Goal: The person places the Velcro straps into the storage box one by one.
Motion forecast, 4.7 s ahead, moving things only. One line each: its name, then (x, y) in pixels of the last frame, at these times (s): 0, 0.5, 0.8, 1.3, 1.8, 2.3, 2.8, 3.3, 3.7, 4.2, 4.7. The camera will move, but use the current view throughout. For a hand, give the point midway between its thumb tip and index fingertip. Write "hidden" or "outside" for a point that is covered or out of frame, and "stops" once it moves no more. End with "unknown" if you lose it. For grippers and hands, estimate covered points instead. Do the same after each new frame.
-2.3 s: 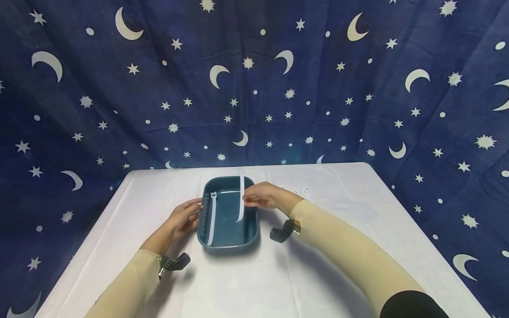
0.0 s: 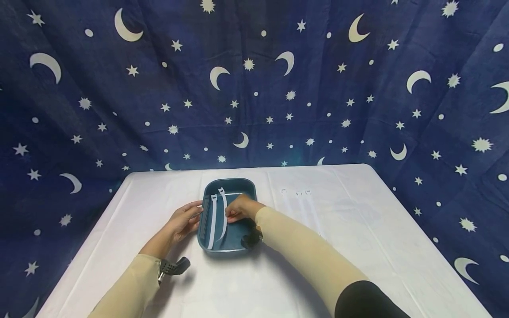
white Velcro strap: (315, 213) (315, 213) (315, 213) (315, 213) (315, 213) (315, 213) (315, 213) (315, 213) (315, 213) (324, 215) (327, 214)
right hand: (227, 217) (228, 219) (230, 219) (228, 213) (256, 196) (307, 192) (322, 206) (319, 210) stops

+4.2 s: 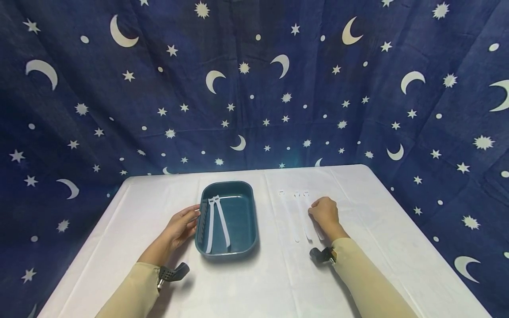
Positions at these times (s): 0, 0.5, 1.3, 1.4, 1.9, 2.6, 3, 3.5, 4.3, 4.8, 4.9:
white Velcro strap: (313, 216) (313, 216) (311, 215) (311, 215) (313, 215) (314, 212) (310, 207) (301, 204) (285, 196) (272, 195) (269, 195)
right hand: (315, 212) (315, 212) (315, 209) (316, 210) (316, 210) (317, 208) (313, 203) (303, 199) (286, 193) (274, 191) (271, 192)

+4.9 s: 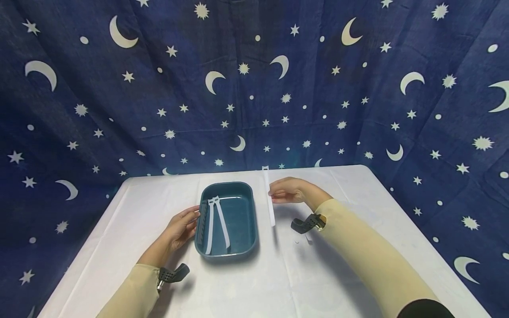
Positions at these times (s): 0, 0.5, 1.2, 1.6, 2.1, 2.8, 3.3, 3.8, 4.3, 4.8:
white Velcro strap: (269, 195) (256, 202) (243, 207) (239, 209) (235, 211) (232, 215) (230, 220) (230, 222) stops
right hand: (271, 193) (257, 199) (244, 203) (241, 204) (237, 207) (234, 212) (232, 218) (232, 221) (231, 222) (230, 218)

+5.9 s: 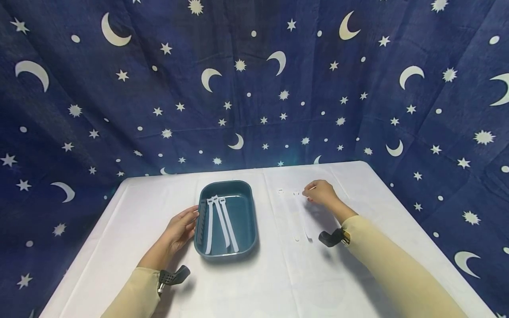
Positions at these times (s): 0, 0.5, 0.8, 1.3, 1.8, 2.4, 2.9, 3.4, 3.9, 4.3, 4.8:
right hand: (307, 192) (303, 209) stops

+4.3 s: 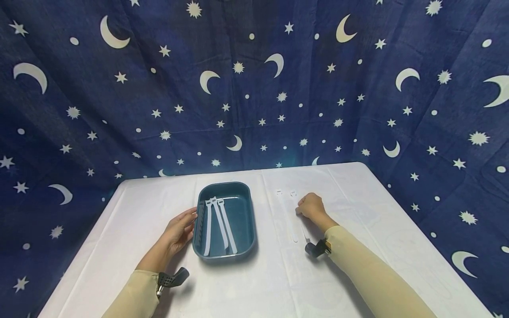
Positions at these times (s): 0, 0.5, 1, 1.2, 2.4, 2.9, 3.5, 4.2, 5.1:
white Velcro strap: (299, 216) (299, 215) (300, 214) (300, 214) (299, 214) (293, 212) (283, 209) (264, 205) (247, 207)
right hand: (302, 211) (301, 210) (301, 210) (301, 210) (301, 211) (295, 207) (285, 204) (266, 201) (249, 202)

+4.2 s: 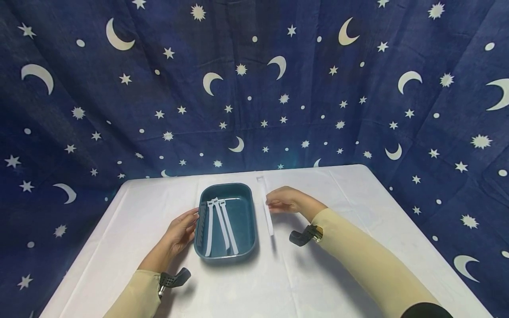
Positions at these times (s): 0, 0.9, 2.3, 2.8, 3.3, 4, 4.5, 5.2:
white Velcro strap: (266, 206) (249, 208) (234, 216) (233, 218) (232, 220) (233, 225) stops
right hand: (268, 202) (250, 203) (238, 212) (237, 211) (237, 213) (235, 218) (235, 214) (268, 184)

